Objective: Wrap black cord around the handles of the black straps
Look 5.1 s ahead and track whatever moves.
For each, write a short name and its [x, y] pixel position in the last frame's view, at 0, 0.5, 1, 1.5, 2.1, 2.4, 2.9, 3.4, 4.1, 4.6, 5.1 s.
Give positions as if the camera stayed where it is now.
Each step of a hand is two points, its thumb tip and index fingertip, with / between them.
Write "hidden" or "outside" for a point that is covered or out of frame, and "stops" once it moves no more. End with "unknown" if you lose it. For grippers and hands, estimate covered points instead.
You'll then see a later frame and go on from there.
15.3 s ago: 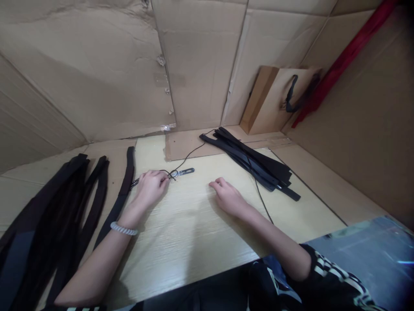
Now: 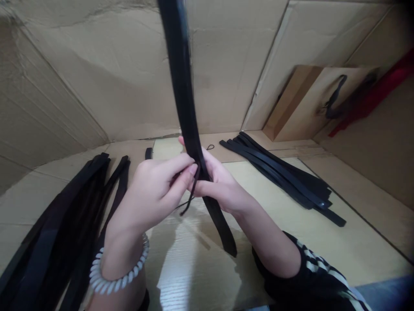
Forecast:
glossy black strap: [190, 134] [192, 139] [212, 141] [201, 143] [147, 133] [149, 133] [170, 143] [182, 139] [185, 134] stops
black cord: [192, 190] [201, 172] [191, 199] [194, 213] [167, 183] [159, 184] [179, 184] [193, 175] [193, 182] stops
left hand: [190, 167]/[186, 183] [195, 176]/[187, 198] [209, 168]/[201, 142] [218, 170]/[215, 157] [166, 140]/[155, 126] [155, 137]/[145, 130] [170, 161]/[186, 168] [192, 180]/[205, 200] [193, 179]/[197, 190] [186, 183]/[188, 196] [186, 181]/[180, 199]
right hand: [183, 191]/[177, 151] [203, 145]/[178, 138] [221, 136]/[193, 158] [215, 145]/[196, 125] [204, 167]/[200, 138] [190, 175]/[196, 163] [189, 183]/[179, 160] [204, 156]/[176, 150] [203, 160]/[191, 142] [206, 162]/[191, 143] [204, 165]/[193, 145]

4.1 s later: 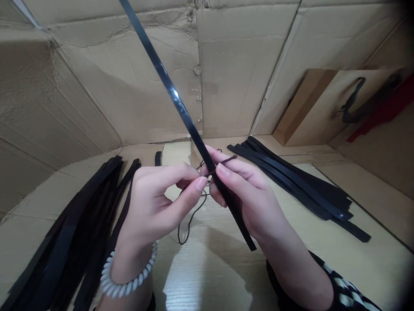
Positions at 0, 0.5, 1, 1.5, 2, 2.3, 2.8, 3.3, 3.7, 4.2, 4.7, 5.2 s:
glossy black strap: [197, 141] [195, 142] [195, 142] [197, 140] [196, 138] [197, 138] [193, 140] [188, 144] [192, 144] [206, 143] [196, 147] [163, 178]
black cord: [204, 186] [202, 185] [203, 187] [197, 206] [200, 204] [200, 207] [200, 210] [203, 211] [209, 209] [204, 202] [197, 200] [187, 239]
left hand: [203, 183]/[207, 193] [196, 186]/[199, 198] [196, 185]/[191, 202] [214, 185]/[202, 188] [203, 183]/[200, 189] [208, 189]/[205, 193] [207, 189]/[204, 194] [210, 195]/[210, 194] [213, 192]/[225, 179] [218, 182]/[210, 187] [216, 194]/[203, 194] [219, 226]/[242, 199]
right hand: [214, 166]/[202, 148] [216, 167]/[202, 149] [215, 170]/[205, 151] [211, 172]/[209, 146] [208, 184]/[207, 156] [209, 191]/[211, 163] [212, 188]/[211, 169] [212, 195]/[207, 169] [211, 203]/[217, 173] [226, 177]/[217, 167] [220, 181]/[206, 167] [219, 219]/[190, 163]

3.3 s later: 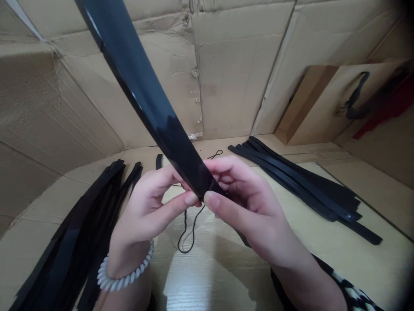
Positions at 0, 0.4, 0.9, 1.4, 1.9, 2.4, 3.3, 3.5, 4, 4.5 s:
glossy black strap: [178, 149] [181, 149] [195, 147] [185, 151] [153, 184] [169, 167] [171, 153] [170, 149] [213, 140] [229, 141]
black cord: [193, 216] [198, 214] [194, 207] [187, 205] [175, 245] [186, 206] [195, 199] [195, 197] [192, 190] [185, 196]
left hand: [201, 199]/[201, 198] [204, 196]/[216, 183] [209, 186]/[202, 191] [208, 197]/[194, 198] [209, 231]/[230, 203] [211, 212]/[225, 193] [208, 181]/[208, 165] [213, 180]/[207, 168] [212, 183]/[212, 197] [209, 192]/[205, 192]
right hand: [202, 200]/[196, 173] [201, 208]/[205, 178] [215, 181]/[207, 171] [210, 186]/[196, 171] [207, 225]/[182, 167] [218, 196]/[192, 182] [204, 180]/[197, 165] [207, 172]/[205, 169] [222, 155]/[217, 170] [214, 176]/[212, 182]

